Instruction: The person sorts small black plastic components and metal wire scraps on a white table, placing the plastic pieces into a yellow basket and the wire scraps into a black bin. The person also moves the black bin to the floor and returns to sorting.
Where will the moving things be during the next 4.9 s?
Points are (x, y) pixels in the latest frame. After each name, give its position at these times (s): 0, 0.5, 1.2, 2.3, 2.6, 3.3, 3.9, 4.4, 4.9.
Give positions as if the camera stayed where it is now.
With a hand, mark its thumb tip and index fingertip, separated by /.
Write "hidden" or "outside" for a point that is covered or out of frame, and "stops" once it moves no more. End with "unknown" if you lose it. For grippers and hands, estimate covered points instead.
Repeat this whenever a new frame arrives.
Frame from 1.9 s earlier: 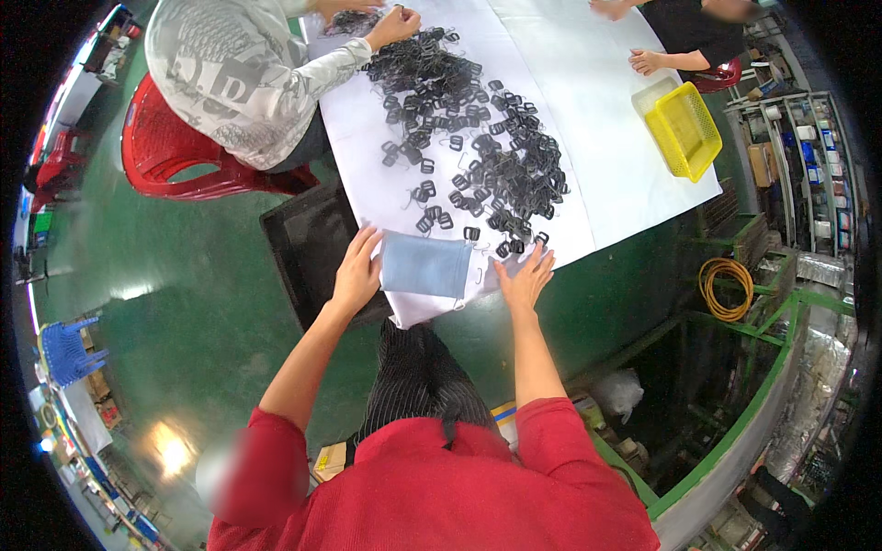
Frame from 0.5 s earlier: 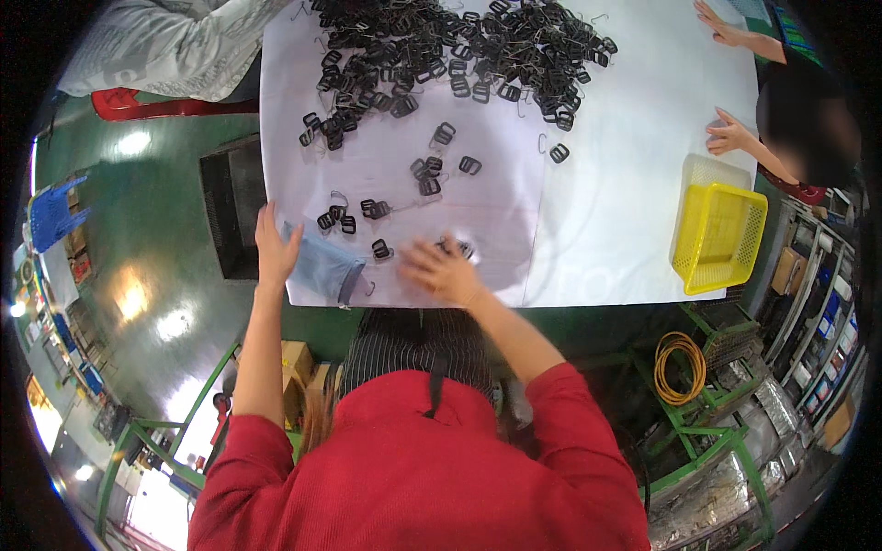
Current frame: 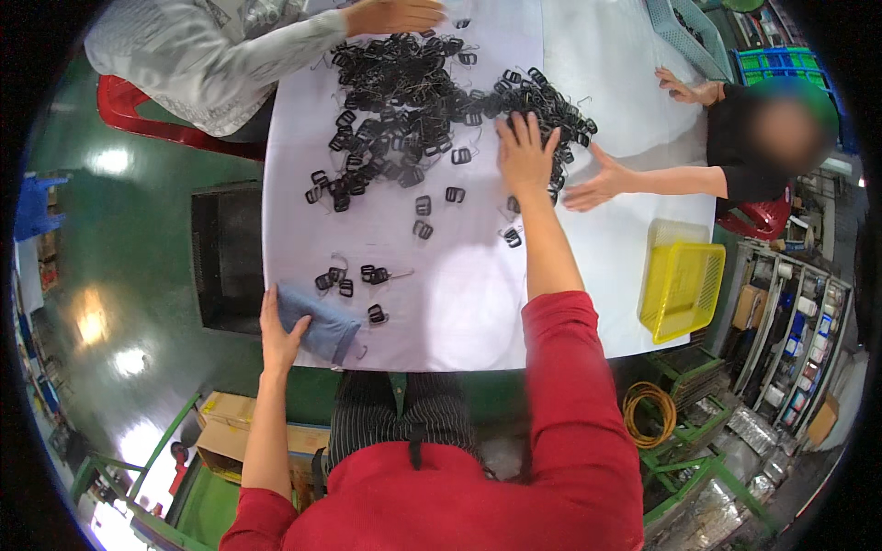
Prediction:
blue-gray cloth pouch: (317, 325) (316, 325) (292, 400) (587, 326) (610, 311) stops
heap of black plastic buckles: (549, 121) (601, 102) (677, 98) stops
handful of black plastic buckles: hidden hidden hidden hidden hidden hidden (594, 97) (623, 118) (600, 163)
left hand: (305, 319)/(273, 285) (306, 322)/(270, 296) (267, 394)/(263, 374) (511, 245)/(504, 214) (499, 206)/(501, 180) (489, 141)/(484, 148) (516, 108)/(502, 102) (527, 84)/(508, 75) (524, 106)/(523, 105)
right hand: (506, 143)/(503, 123) (593, 112)/(599, 97) (405, 232)/(394, 206) (589, 317)/(577, 295) (533, 221)/(535, 191) (572, 158)/(568, 155) (582, 83)/(577, 84) (612, 104)/(606, 101) (577, 165)/(585, 168)

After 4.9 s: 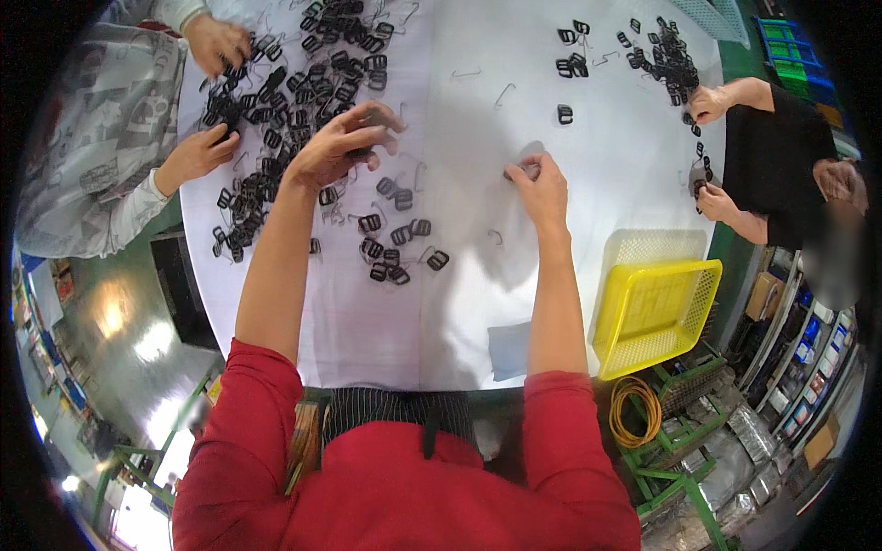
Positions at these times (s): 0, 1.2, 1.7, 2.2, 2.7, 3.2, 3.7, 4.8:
handful of black plastic buckles: (531, 171) hidden (451, 270) (472, 278) (453, 261) (632, 323) (652, 317) (652, 317)
small bunch of black plastic buckles: hidden hidden hidden hidden hidden (391, 277) (392, 274) (420, 267)
left hand: (384, 126)/(395, 120) (416, 221)/(403, 207) (378, 208)/(366, 204) (311, 235)/(321, 233) (376, 250)/(371, 235) (619, 304)/(612, 297) (408, 264)/(394, 252) (334, 270)/(339, 267)
right hand: (508, 170)/(524, 170) (452, 213)/(462, 205) (433, 245)/(434, 241) (463, 247)/(456, 244) (451, 261)/(459, 250) (642, 304)/(636, 304) (459, 264)/(458, 253) (433, 251)/(442, 246)

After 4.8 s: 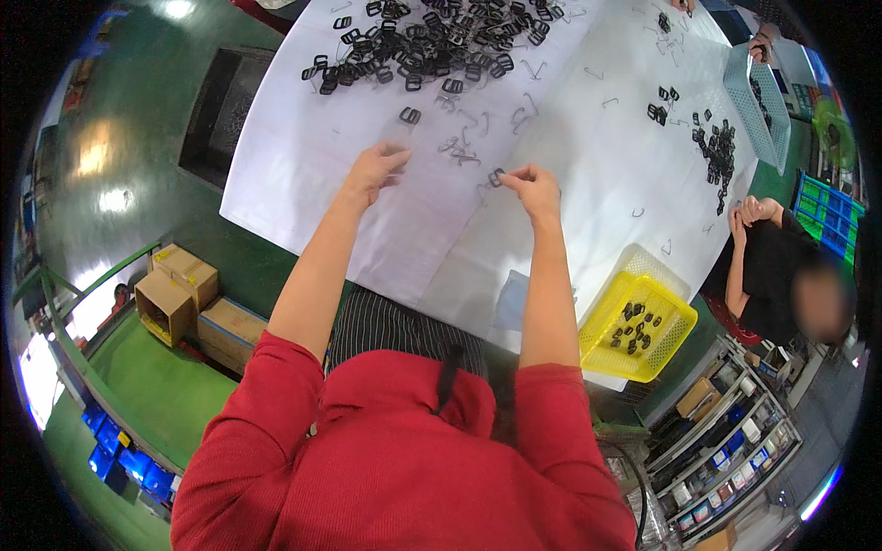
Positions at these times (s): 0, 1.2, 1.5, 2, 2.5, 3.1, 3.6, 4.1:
small bunch of black plastic buckles: (498, 178) (611, 248) (649, 309) hidden hidden hidden hidden hidden
handful of black plastic buckles: hidden hidden hidden hidden hidden hidden (304, 81) (363, 93)
left hand: (409, 148)/(409, 151) (418, 124)/(411, 104) (399, 111)/(394, 104) (321, 79)/(322, 57) (340, 133)/(345, 125) (407, 90)/(396, 85) (321, 73)/(307, 81) (373, 73)/(382, 78)
right hand: (503, 177)/(510, 178) (621, 231)/(613, 232) (649, 297)/(653, 298) (415, 72)/(396, 38) (444, 123)/(443, 107) (476, 100)/(485, 102) (506, 93)/(499, 99) (492, 99)/(498, 95)

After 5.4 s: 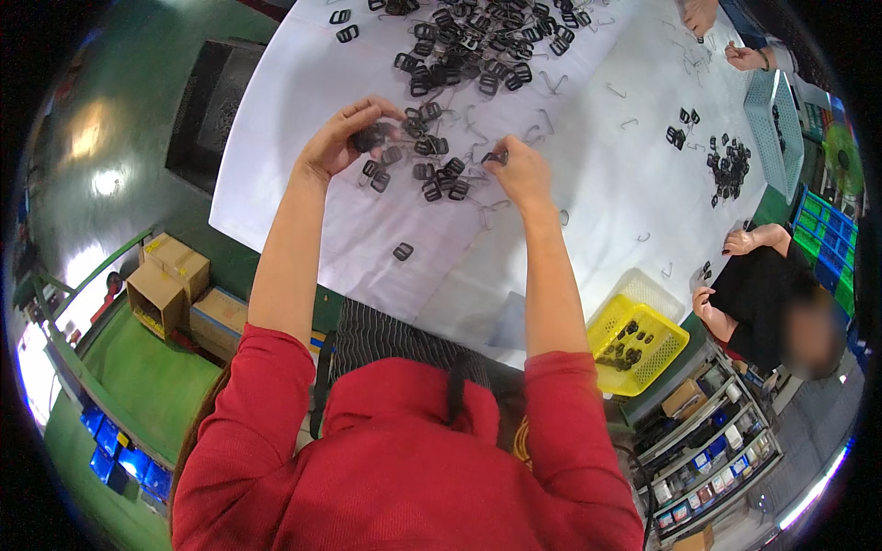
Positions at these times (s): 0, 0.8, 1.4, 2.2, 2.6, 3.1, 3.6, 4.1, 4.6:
handful of black plastic buckles: (496, 157) (511, 167) (524, 177) (496, 189) (447, 158) (431, 165) (486, 210) (624, 334) hidden
handful of black plastic buckles: (368, 136) (340, 152) (363, 160) (389, 169) (396, 168) (354, 149) (383, 178) (385, 201) (369, 241)
left hand: (390, 112)/(396, 118) (365, 126)/(372, 129) (423, 141)/(413, 136) (396, 162)/(385, 153) (401, 162)/(396, 150) (373, 150)/(371, 152) (391, 173)/(383, 172) (412, 198)/(404, 201) (394, 220)/(394, 222)
right hand: (489, 163)/(499, 155) (451, 121)/(457, 122) (508, 149)/(504, 147) (474, 161)/(471, 164) (435, 163)/(454, 162) (426, 172)/(438, 158) (489, 206)/(493, 207) (624, 333)/(639, 329) (410, 234)/(406, 219)

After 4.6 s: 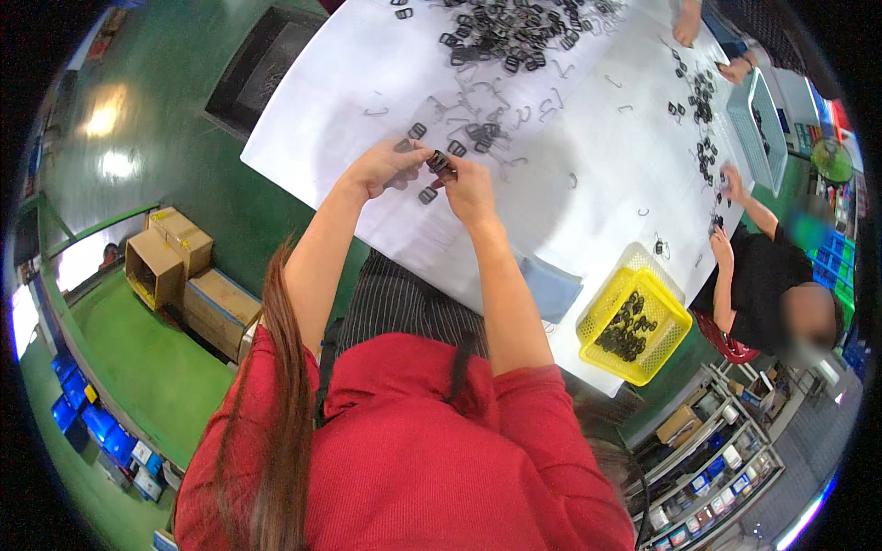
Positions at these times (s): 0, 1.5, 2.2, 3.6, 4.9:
handful of black plastic buckles: (404, 171) (380, 135) (382, 167) hidden hidden
bunch of metal wire scraps: (489, 107) (489, 107) (489, 107) (489, 107) (346, 86)
left hand: (431, 152)/(428, 159) (396, 110)/(398, 128) (406, 147)/(408, 153) (622, 273)/(631, 251) (405, 154)/(419, 133)
right hand: (439, 176)/(436, 164) (475, 142)/(482, 139) (484, 145)/(489, 153) (649, 306)/(665, 307) (400, 74)/(408, 60)

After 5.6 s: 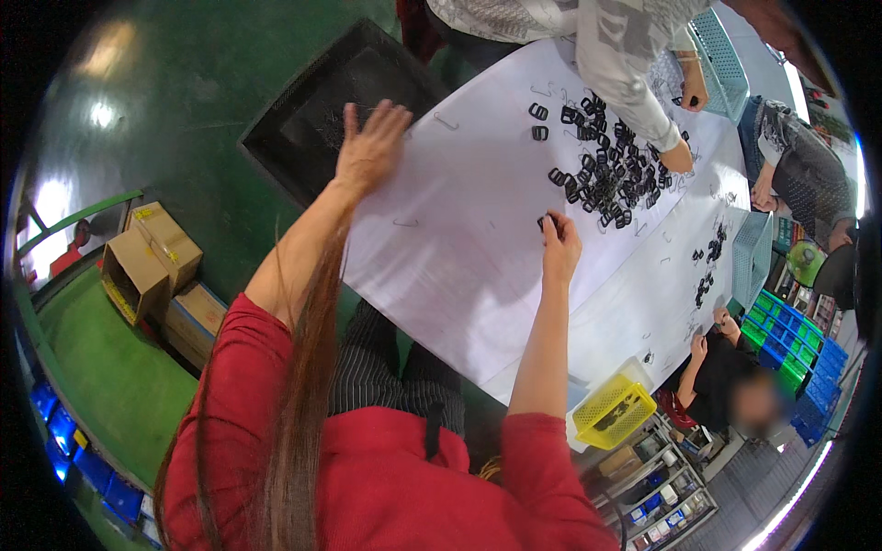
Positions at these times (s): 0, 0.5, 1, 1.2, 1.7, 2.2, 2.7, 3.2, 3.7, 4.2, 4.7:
tangled cluster of black buckles: hidden hidden (588, 181) (592, 187) (571, 250) (551, 276) stops
left hand: (396, 141)/(405, 114) (444, 179)/(466, 156) (527, 171)/(550, 151) (579, 197)/(598, 169) (572, 243)/(570, 237) (548, 221)/(530, 219) (574, 240)/(575, 233) (530, 180)/(528, 178) (544, 168)/(540, 161) (527, 217)/(523, 205) (551, 227)/(547, 229)
right hand: (547, 219)/(549, 213) (626, 362)/(630, 357) (637, 369)/(653, 364) (616, 260)/(641, 234) (574, 254)/(584, 236) (591, 304)/(599, 293) (600, 229)/(608, 220) (599, 191)/(604, 191) (554, 203)/(560, 199) (548, 231)/(556, 226) (581, 256)/(587, 250)

